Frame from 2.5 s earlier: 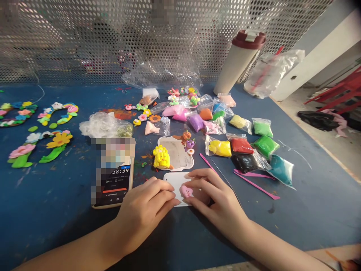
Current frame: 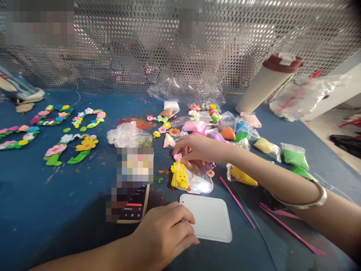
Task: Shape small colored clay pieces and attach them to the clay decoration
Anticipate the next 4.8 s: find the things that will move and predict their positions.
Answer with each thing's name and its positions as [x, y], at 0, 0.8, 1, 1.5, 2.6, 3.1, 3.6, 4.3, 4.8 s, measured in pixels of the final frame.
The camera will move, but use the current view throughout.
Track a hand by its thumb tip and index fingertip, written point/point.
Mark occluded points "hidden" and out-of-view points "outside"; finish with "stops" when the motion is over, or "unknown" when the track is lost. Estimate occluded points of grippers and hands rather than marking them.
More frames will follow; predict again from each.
left hand: [200, 239]/[193, 241] [202, 242]/[197, 238] [202, 244]/[201, 237] [175, 147]/[173, 148] [168, 137]/[167, 142] [174, 257]/[174, 267] [146, 196]/[145, 182] [152, 193]/[142, 174] [151, 192]/[142, 175]
right hand: [182, 159]/[174, 159] [199, 150]/[189, 140] [238, 146]/[227, 142] [258, 180]/[247, 177] [262, 180]/[250, 176] [257, 193]/[251, 193] [256, 197]/[248, 195] stops

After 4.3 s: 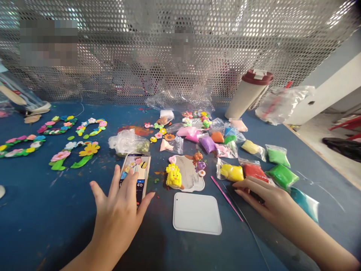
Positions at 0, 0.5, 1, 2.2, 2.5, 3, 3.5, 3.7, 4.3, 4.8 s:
left hand: [149, 191]/[140, 174] [148, 190]/[140, 175] [144, 187]/[138, 174] [141, 183]/[134, 163] [139, 178]/[133, 161] [129, 176]/[136, 163] [119, 171]/[127, 162] [118, 172]/[125, 162] [121, 171]/[130, 163] [132, 174]/[132, 165]
right hand: [239, 190]/[234, 191] [239, 191]/[234, 191] [239, 191]/[234, 190] [277, 173]/[269, 173] [271, 174]/[264, 175] [265, 175]/[259, 176] [260, 175]/[256, 176] [261, 176]/[256, 178] [260, 177]/[254, 178] [257, 177]/[253, 179]

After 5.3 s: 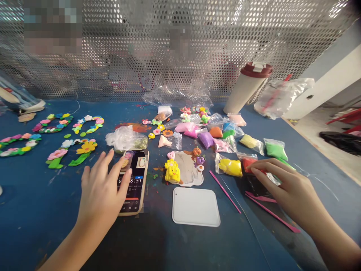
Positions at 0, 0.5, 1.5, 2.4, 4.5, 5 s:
left hand: [127, 170]/[127, 160] [134, 176]/[135, 164] [137, 179]/[135, 166] [130, 177]/[129, 165] unknown
right hand: [253, 171]/[250, 173] [252, 170]/[249, 173] [249, 172]/[244, 174] [247, 173]/[242, 175] unknown

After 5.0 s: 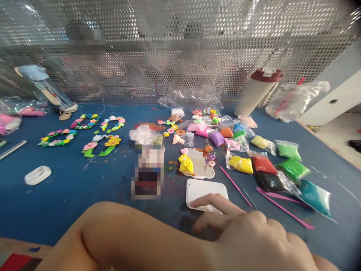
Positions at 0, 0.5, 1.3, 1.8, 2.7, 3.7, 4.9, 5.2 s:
small bag of light pink clay: [234, 145] [234, 145] [229, 147] [242, 140] [227, 133] stops
right hand: [202, 228]/[187, 235] [267, 150]/[263, 141] [233, 146]/[235, 145] [246, 135]/[248, 141] [239, 154]/[242, 163] [241, 151]/[241, 160] [236, 154]/[237, 161] [235, 154]/[236, 161]

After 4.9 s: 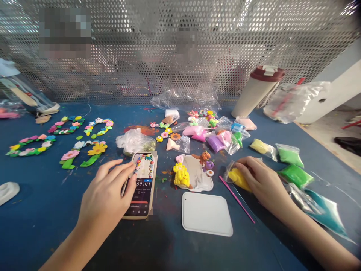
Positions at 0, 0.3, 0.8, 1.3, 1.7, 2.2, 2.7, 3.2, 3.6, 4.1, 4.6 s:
bag of bright yellow clay: [238, 178] [238, 179] [238, 179] [237, 179] [236, 178] [237, 180] [250, 185] [247, 174] [249, 176] [251, 178] [255, 177]
left hand: [135, 175]/[137, 167] [145, 176]/[145, 167] [147, 182]/[148, 172] [122, 171]/[122, 160] [130, 172]/[133, 162] [124, 172]/[129, 167] [212, 267]/[218, 266] [214, 261]/[217, 242] [207, 252]/[215, 244] [212, 264]/[221, 249] [176, 120]/[175, 114]
right hand: [237, 164]/[237, 171] [236, 164]/[236, 170] [235, 164]/[237, 171] [236, 164]/[235, 171] [234, 166]/[234, 172] [237, 165]/[232, 169] [234, 181]/[234, 172] [228, 169]/[233, 161] [231, 171]/[233, 165] [235, 170]/[228, 168] [232, 171]/[231, 164]

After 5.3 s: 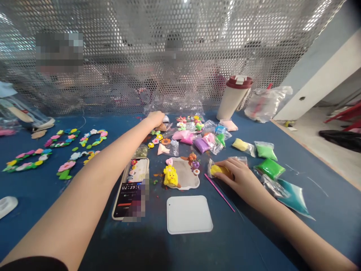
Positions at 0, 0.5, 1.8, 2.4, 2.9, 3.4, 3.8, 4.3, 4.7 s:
bag of white clay: [164, 119] hidden [156, 126] stops
bag of red clay: hidden hidden hidden hidden hidden hidden [241, 173] [242, 170] [233, 168]
right hand: [216, 171]/[215, 169] [215, 172]/[214, 169] [215, 174]/[213, 168] [215, 173]/[213, 168] [215, 173]/[213, 168] [215, 177]/[212, 157] [234, 158]/[232, 146] [239, 172]/[238, 163] [230, 167]/[226, 144]

